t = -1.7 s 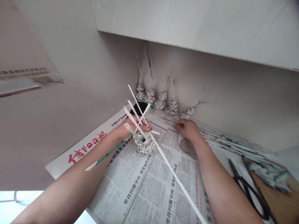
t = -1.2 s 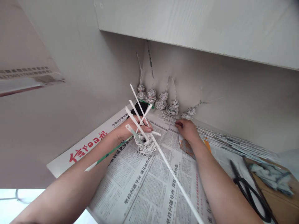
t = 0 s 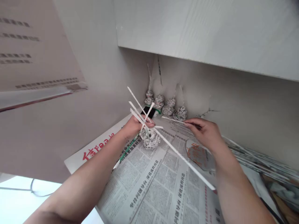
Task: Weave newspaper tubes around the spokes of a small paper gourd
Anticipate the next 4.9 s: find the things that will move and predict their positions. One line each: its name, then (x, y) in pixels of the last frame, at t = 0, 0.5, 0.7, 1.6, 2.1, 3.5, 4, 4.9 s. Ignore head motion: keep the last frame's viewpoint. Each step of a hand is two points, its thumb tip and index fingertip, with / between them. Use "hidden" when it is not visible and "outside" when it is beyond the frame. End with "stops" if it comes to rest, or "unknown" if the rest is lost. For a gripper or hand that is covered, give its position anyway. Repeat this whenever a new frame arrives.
long rolled newspaper tube: (210, 131) (212, 129) (213, 128) (209, 130) (204, 131) (194, 136) (192, 137) hidden
left hand: (154, 126)/(153, 124) (151, 121)/(149, 120) (151, 121)/(150, 120) (153, 124)/(151, 122) (154, 126)/(153, 125) (158, 129)/(156, 127) (160, 131)/(158, 129) (162, 135)/(160, 133)
right hand: (187, 123)/(184, 122) (190, 125)/(186, 125) (190, 125)/(187, 125) (185, 127)/(182, 127) (179, 129)/(176, 130) (170, 132)/(167, 134) (169, 135)/(164, 131) (164, 135)/(162, 136)

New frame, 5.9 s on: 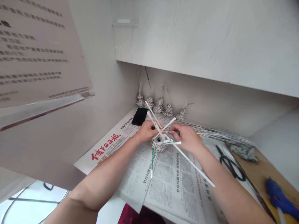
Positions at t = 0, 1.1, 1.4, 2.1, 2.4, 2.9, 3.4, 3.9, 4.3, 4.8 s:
unfinished woven paper gourd with spokes: (159, 142) (168, 154) (174, 156) (180, 157) (180, 158) (181, 157) (183, 157) (183, 157) (183, 158) (183, 159)
long rolled newspaper tube: hidden (199, 139) (213, 136) (231, 145) (229, 145) (224, 135) (220, 130) (222, 133) (221, 135) (224, 136)
left hand: (166, 132)/(163, 131) (177, 141)/(172, 139) (180, 142)/(173, 139) (184, 143)/(185, 142) (183, 143)/(182, 143) (186, 142)/(181, 140) (187, 141)/(179, 137) (185, 142)/(179, 139) (187, 143)/(181, 139) (188, 144)/(180, 141)
right hand: (171, 131)/(171, 134) (177, 147)/(175, 144) (184, 145)/(181, 146) (186, 145)/(187, 145) (186, 146)/(186, 145) (188, 144)/(186, 145) (197, 143)/(192, 148) (188, 145)/(187, 145) stops

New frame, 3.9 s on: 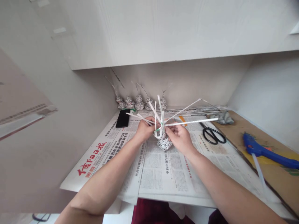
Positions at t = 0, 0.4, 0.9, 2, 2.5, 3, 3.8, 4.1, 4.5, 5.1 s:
long rolled newspaper tube: (189, 106) (188, 109) (190, 108) (196, 110) (204, 114) (199, 109) (193, 105) (195, 107) (192, 104) (196, 104)
left hand: (162, 126)/(157, 125) (163, 126)/(159, 125) (164, 127)/(158, 127) (164, 127)/(160, 127) (163, 129)/(162, 129) (164, 129)/(162, 130) (161, 126)/(157, 126) (163, 128)/(161, 126) (165, 128)/(164, 124) (167, 127)/(166, 127)
right hand: (165, 127)/(166, 128) (164, 128)/(164, 128) (165, 127)/(165, 127) (168, 125)/(169, 127) (170, 125)/(172, 129) (169, 124)/(170, 128) (170, 126)/(169, 126) (166, 129)/(166, 128) (170, 127)/(170, 127) unknown

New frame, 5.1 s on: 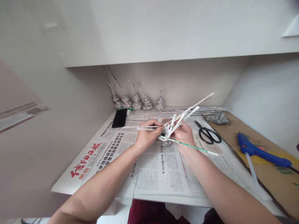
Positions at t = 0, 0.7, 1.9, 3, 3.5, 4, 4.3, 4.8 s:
long rolled newspaper tube: (192, 104) (197, 104) (210, 125) (216, 135) (213, 134) (213, 120) (212, 117) (208, 115)
left hand: (164, 127)/(163, 127) (159, 124)/(157, 124) (162, 127)/(161, 126) (160, 126)/(162, 127) (161, 124)/(160, 127) (163, 127)/(161, 127) (157, 136)/(163, 125) (158, 134)/(160, 128)

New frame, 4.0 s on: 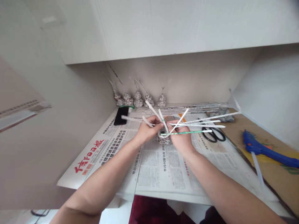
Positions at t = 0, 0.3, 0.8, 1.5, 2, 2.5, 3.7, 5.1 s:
long rolled newspaper tube: (217, 117) (217, 115) (213, 112) (209, 112) (213, 111) (214, 113) (194, 117) (194, 107)
left hand: (165, 124)/(163, 124) (158, 133)/(164, 122) (160, 131)/(162, 126) (164, 134)/(165, 127) (164, 127)/(161, 127) (163, 126)/(160, 126) (161, 127)/(162, 126) (161, 126)/(162, 125)

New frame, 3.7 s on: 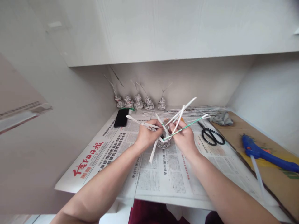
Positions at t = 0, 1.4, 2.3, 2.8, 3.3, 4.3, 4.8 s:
long rolled newspaper tube: (194, 121) (194, 110) (203, 123) (206, 125) (207, 123) (196, 112) (191, 115)
right hand: (169, 124)/(170, 126) (167, 128)/(170, 129) (164, 129)/(167, 128) (166, 129)/(168, 128) (166, 130)/(168, 128) (168, 125)/(168, 127) (165, 129)/(168, 136)

